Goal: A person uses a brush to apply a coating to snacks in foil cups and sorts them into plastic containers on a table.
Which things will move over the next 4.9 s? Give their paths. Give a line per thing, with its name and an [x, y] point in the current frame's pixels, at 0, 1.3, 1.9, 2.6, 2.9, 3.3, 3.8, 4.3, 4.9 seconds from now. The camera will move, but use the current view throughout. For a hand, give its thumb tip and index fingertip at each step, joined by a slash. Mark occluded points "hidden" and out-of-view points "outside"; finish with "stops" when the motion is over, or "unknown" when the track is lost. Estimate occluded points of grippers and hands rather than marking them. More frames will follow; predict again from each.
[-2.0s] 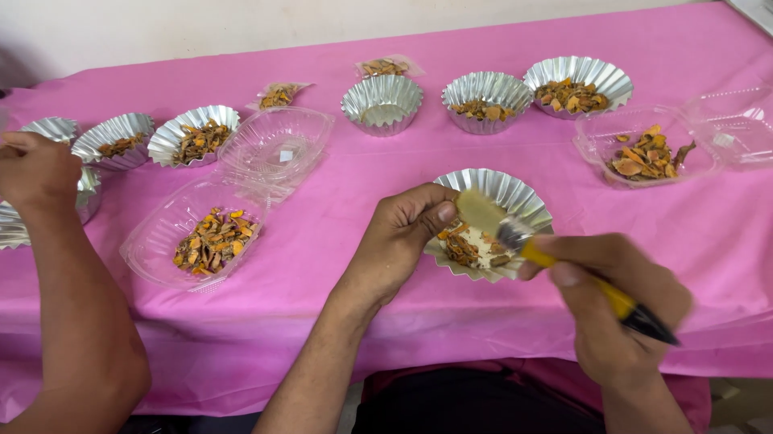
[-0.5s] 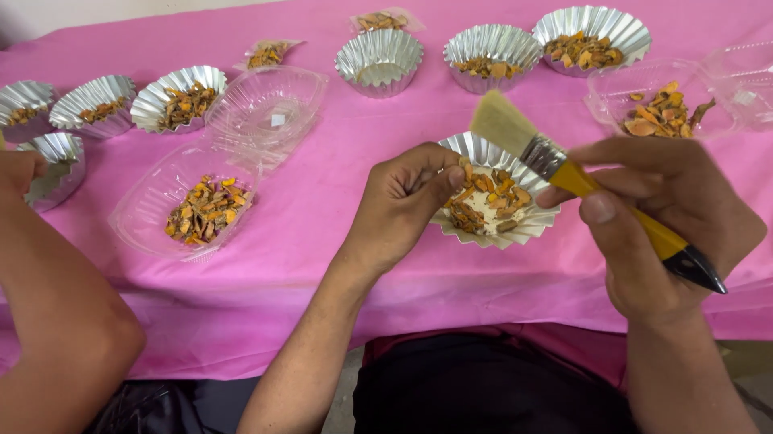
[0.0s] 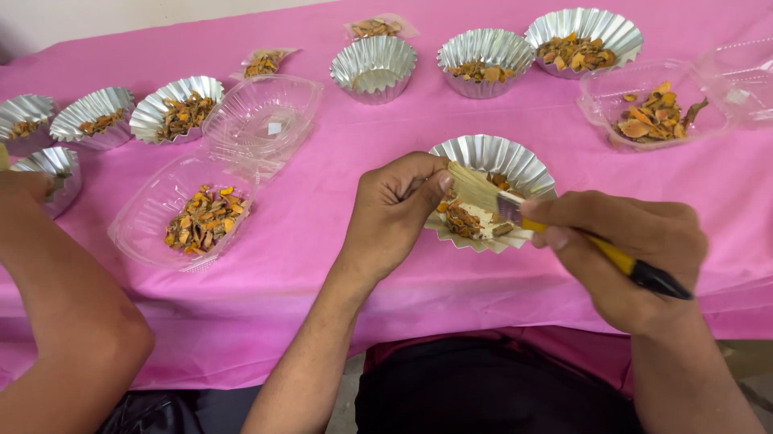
paintbrush with yellow and black handle: [558, 229] outside [716, 159] [587, 219] [563, 223] [577, 217] [580, 214] [558, 226] [568, 218]
left hand: [449, 175]/[462, 179] [454, 204]/[462, 214] [476, 227]/[478, 224] [442, 178]/[452, 191] [432, 190]/[450, 197] [435, 193]/[451, 195] [439, 195]/[454, 193] [438, 191]/[457, 189] [444, 193]/[461, 186]
right hand: [555, 222]/[539, 208] [702, 73]/[726, 60] [686, 173]/[674, 146] [599, 233]/[614, 204] [574, 237]/[581, 210] [590, 241]/[589, 219] [616, 253]/[602, 229] [590, 233]/[568, 216] [606, 217]/[574, 212]

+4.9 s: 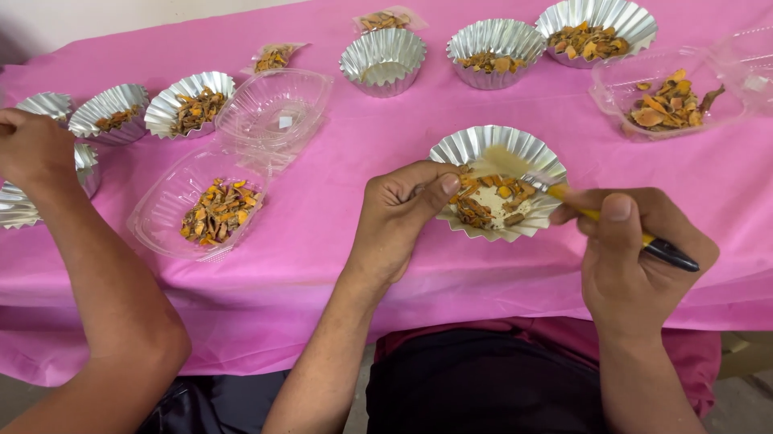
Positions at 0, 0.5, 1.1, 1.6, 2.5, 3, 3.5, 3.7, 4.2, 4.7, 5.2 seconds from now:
paintbrush with yellow and black handle: [580, 205] [513, 168] [504, 170] [596, 218] [599, 204] [568, 242] [573, 146] [541, 141] [772, 54] [744, 97] [662, 182]
dried orange-brown slice: [465, 181] [474, 183] [469, 183] [462, 173] [468, 186] [464, 190] [483, 178] [496, 159] hidden hidden hidden
left hand: [455, 182]/[472, 175] [459, 185]/[477, 193] [461, 191]/[446, 222] [450, 179]/[446, 199] [460, 202]/[454, 214] [458, 200]/[452, 211] [474, 200]/[470, 204] [504, 172]/[497, 187] [453, 204]/[464, 200] [455, 205]/[463, 200] [486, 155]/[489, 162]
right hand: [619, 202]/[585, 199] [489, 191]/[485, 183] [502, 191]/[485, 191] [652, 220]/[627, 197] [631, 211]/[621, 195] [592, 249]/[583, 225] [565, 160]/[550, 146] [514, 163]/[511, 153] [727, 53]/[730, 64] [727, 113]/[700, 106] [697, 179]/[669, 153]

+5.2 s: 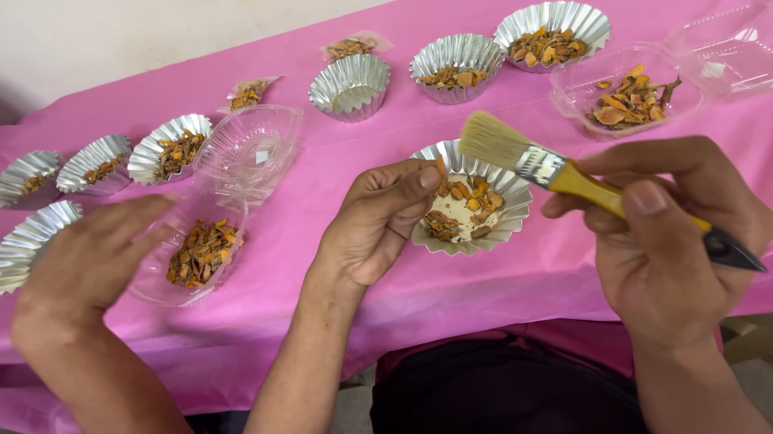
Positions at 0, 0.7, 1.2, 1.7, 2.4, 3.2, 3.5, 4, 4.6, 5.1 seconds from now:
paintbrush with yellow and black handle: [594, 192] [581, 188] [553, 201] [498, 153] [489, 169] [604, 183] [551, 203] [570, 168] [576, 184] [579, 195]
long dried orange slice: [441, 172] [438, 171] [435, 164] [453, 172] [472, 198] [429, 172] [428, 168] [438, 166] [434, 172] hidden
left hand: [434, 178]/[439, 183] [429, 169]/[426, 184] [432, 170]/[439, 174] [445, 174]/[437, 192] [462, 201]/[490, 188] [430, 184]/[440, 169] [433, 177]/[441, 160] [437, 175]/[443, 163] [434, 175]/[443, 165] [572, 81]/[562, 104]
right hand: [624, 188]/[598, 163] [597, 177]/[566, 165] [570, 186]/[537, 184] [461, 207]/[461, 151] [483, 223]/[464, 167] [606, 190]/[597, 146] [555, 212]/[535, 184] [566, 188]/[551, 153] [573, 208]/[550, 178] [574, 207]/[560, 177]

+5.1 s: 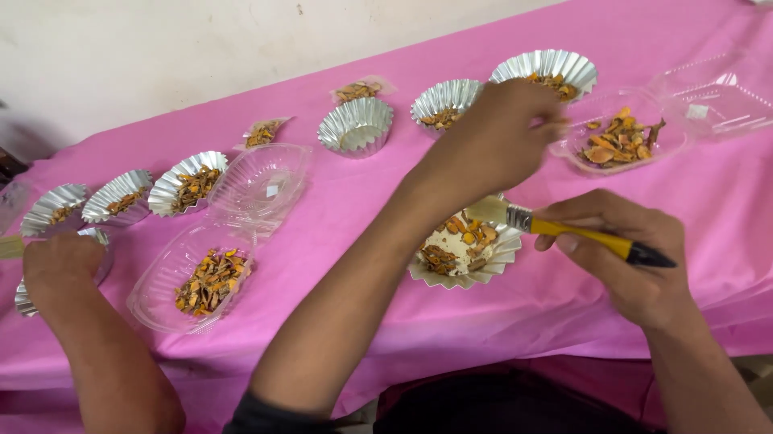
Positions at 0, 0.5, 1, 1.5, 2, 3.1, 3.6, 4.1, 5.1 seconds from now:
paintbrush with yellow and black handle: [563, 230] [561, 231] [559, 235] [564, 232] [557, 243] [537, 246] [534, 237] [482, 205] [526, 291]
thin dried orange slice: hidden hidden hidden [443, 210] [444, 219] [433, 217] [429, 216] [440, 221] [428, 218]
left hand: [553, 125]/[545, 146] [490, 146]/[486, 156] [413, 259]/[415, 267] [436, 215]/[439, 238] [436, 224]/[447, 229] [432, 217]/[440, 229] [428, 217]/[438, 229] [427, 224]/[440, 242] [423, 227]/[428, 246]
right hand: [559, 241]/[545, 213] [552, 240]/[537, 219] [551, 237]/[537, 216] [556, 233]/[544, 214] [556, 249]/[550, 222] [535, 253]/[520, 231] [527, 236]/[510, 231] [458, 224]/[451, 220] [516, 277]/[507, 263]

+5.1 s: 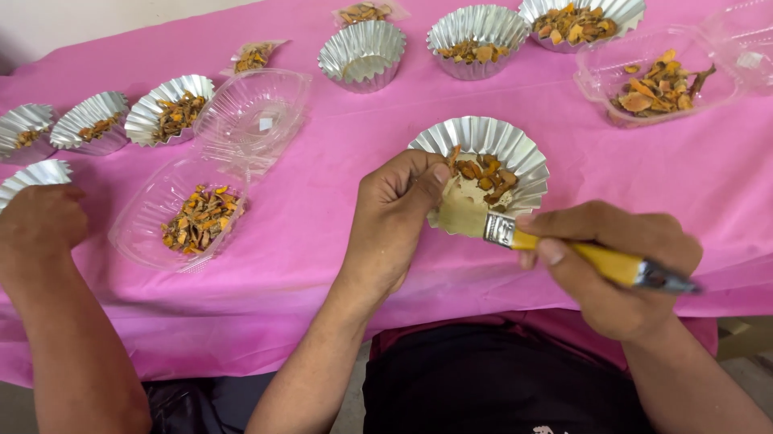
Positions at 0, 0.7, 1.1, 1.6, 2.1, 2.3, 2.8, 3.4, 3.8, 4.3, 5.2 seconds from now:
paintbrush with yellow and black handle: [556, 246] [570, 110] [653, 88] [772, 56] [520, 132] [498, 132] [500, 140] [584, 170] [599, 179] [600, 189] [585, 186]
dried orange strip: hidden hidden hidden hidden [469, 141] [466, 150] [466, 168] [442, 141] [450, 146] [451, 153] [446, 152]
left hand: [445, 170]/[449, 192] [456, 176]/[458, 184] [437, 206]/[438, 207] [452, 208]/[452, 206] [468, 152]/[466, 175] [462, 157]/[463, 182] [458, 170]/[487, 169] [437, 147]/[455, 157] [454, 149]/[451, 181] [452, 153]/[452, 180] [451, 157]/[459, 173]
right hand: [546, 231]/[538, 215] [547, 126]/[545, 124] unknown

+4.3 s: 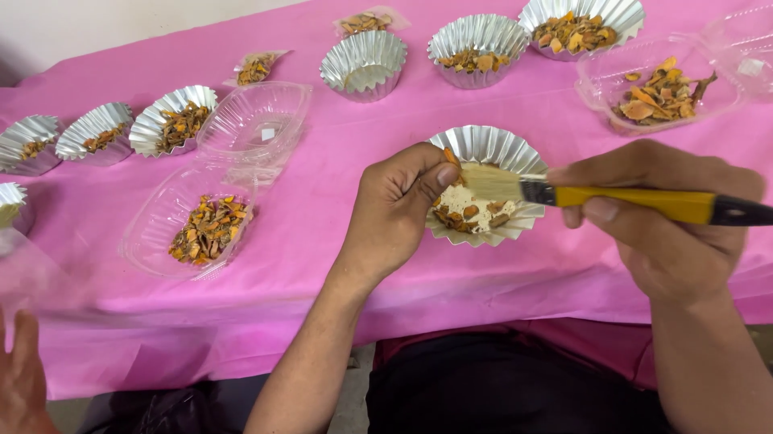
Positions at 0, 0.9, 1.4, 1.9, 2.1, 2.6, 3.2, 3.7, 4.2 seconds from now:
paintbrush with yellow and black handle: [604, 199] [589, 195] [575, 212] [566, 171] [513, 169] [552, 170] [586, 188] [618, 185] [556, 134]
dried orange strip: [453, 163] [448, 162] [446, 154] [449, 158] [461, 168] [478, 169] [446, 140] [452, 154] [483, 142]
left hand: [454, 163]/[455, 190] [453, 167]/[461, 183] [449, 161]/[449, 188] [455, 162]/[444, 199] [462, 167]/[450, 206] [461, 171]/[481, 155] [441, 153]/[463, 137] [439, 147]/[459, 145] [471, 135]/[488, 135]
right hand: [597, 199]/[580, 162] [584, 192]/[562, 164] [573, 207]/[558, 187] [545, 179]/[524, 170] [472, 194]/[475, 172] [494, 166]/[488, 171] [567, 196]/[562, 153] [588, 187]/[574, 153] [507, 155]/[492, 144]

